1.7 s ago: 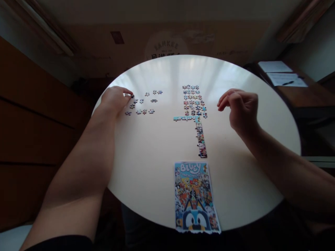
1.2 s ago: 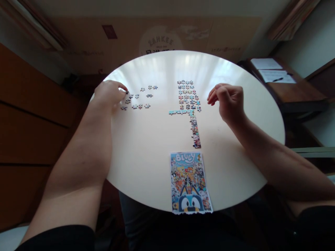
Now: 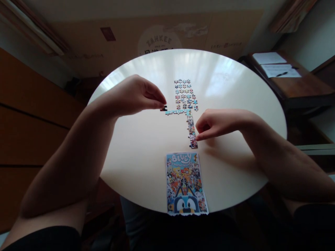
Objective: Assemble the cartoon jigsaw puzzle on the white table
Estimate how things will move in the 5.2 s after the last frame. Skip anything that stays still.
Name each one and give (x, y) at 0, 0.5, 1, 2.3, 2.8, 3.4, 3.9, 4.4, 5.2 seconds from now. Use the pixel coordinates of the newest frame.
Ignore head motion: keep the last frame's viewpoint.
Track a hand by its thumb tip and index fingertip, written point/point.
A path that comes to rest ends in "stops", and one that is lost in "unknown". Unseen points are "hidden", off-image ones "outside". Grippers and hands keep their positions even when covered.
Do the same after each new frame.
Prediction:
orange and white puzzle piece: (164, 108) (186, 147) (187, 142) (188, 146) stops
dark navy puzzle piece: (145, 97) (145, 97) (145, 97) (145, 97) (145, 97) (145, 97) (145, 97) (145, 97) (155, 110)
left hand: (162, 109)/(163, 106) (184, 145)/(188, 148) (183, 141)/(187, 141) (189, 141)/(185, 143) (180, 139)/(176, 141) (181, 145)/(173, 143) (181, 148)/(171, 144) (140, 97)/(142, 98) (153, 110)/(154, 110)
right hand: (197, 141)/(211, 137) (195, 146)/(211, 144) (195, 143)/(209, 143) (195, 143)/(206, 144) (192, 142)/(207, 145) (198, 136)/(215, 140) stops

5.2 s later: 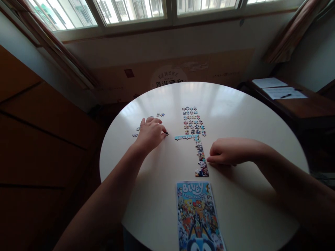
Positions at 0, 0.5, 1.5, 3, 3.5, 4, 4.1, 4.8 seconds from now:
dark navy puzzle piece: (166, 133) (182, 152) (190, 152) (195, 153) (193, 159) (195, 170) stops
left hand: (165, 133)/(166, 133) (179, 154)/(179, 155) (188, 155)/(193, 154) (196, 155)/(194, 149) (193, 161)/(192, 160) (193, 169)/(192, 169) (192, 169)/(191, 169) (192, 167)/(189, 168)
right hand: (208, 159)/(226, 165) (208, 160)/(225, 163) (199, 159)/(210, 162) (199, 158)/(202, 157) (207, 167)/(206, 165) (206, 168)/(211, 168) stops

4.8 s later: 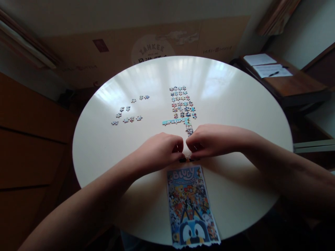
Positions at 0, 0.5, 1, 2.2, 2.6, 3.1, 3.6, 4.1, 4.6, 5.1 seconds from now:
navy and tan puzzle piece: (133, 100) (133, 100) (133, 100) (133, 100) (133, 100) (133, 100) (133, 100) (133, 100) (136, 106) (147, 129)
left hand: (182, 155)/(178, 157) (183, 158)/(177, 159) (185, 157)/(177, 158) (162, 113)/(159, 130) (150, 108)/(149, 124) (156, 115)/(158, 125) (165, 129)/(163, 139) (122, 110)/(119, 105) (139, 110)/(139, 111) (144, 131)/(153, 132)
right hand: (195, 156)/(202, 155) (195, 155)/(201, 155) (189, 152)/(203, 153) (216, 108)/(221, 113) (194, 115)/(210, 120) (187, 141)/(205, 140) (189, 143)/(207, 144) (186, 141)/(203, 141) (186, 140)/(204, 139) (190, 133)/(210, 135)

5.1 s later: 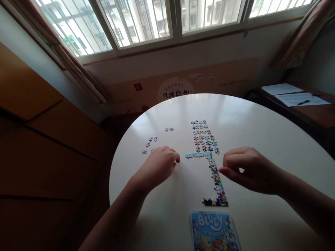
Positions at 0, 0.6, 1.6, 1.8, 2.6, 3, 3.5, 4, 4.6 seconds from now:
navy and tan puzzle piece: (175, 160) (175, 160) (200, 200) (202, 201) (204, 201) (204, 201) (202, 203) stops
left hand: (173, 162)/(180, 163) (174, 163)/(180, 160) (199, 198)/(203, 201) (201, 200)/(205, 204) (201, 196)/(203, 201) (203, 200)/(201, 201) (201, 185)/(195, 186) (198, 181)/(189, 182) (200, 186)/(187, 184)
right hand: (220, 173)/(241, 178) (219, 176)/(239, 181) (223, 201)/(215, 208) (222, 201)/(218, 211) (220, 203)/(223, 211) (219, 203)/(222, 210) (222, 167)/(218, 168) (224, 188)/(245, 189) (220, 182)/(247, 187)

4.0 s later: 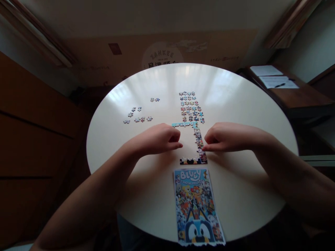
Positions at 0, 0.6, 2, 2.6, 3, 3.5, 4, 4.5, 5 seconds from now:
left hand: (180, 146)/(171, 147) (182, 151)/(170, 149) (118, 89)/(130, 96) (98, 88)/(106, 92) (93, 88)/(101, 93) (103, 90)/(107, 91) (91, 89)/(99, 89) (100, 90)/(102, 89) (109, 90)/(113, 91)
right hand: (203, 150)/(220, 150) (200, 146)/(222, 149) (197, 148)/(207, 154) (198, 148)/(204, 155) (198, 149)/(204, 155) (198, 148)/(205, 154) (198, 149)/(205, 155) (197, 148)/(205, 154) (195, 146)/(205, 153)

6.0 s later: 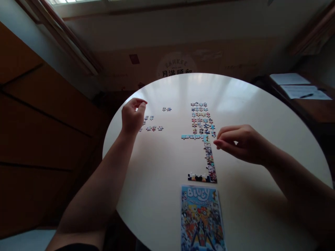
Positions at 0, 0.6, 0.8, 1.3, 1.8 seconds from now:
left hand: (144, 103)/(147, 104) (144, 104)/(148, 104) (140, 103)/(147, 103) (151, 103)/(152, 104) (117, 99)/(121, 95)
right hand: (216, 144)/(223, 152) (210, 152)/(216, 161) (209, 153)/(216, 162) (212, 155)/(221, 164) (214, 158)/(221, 166)

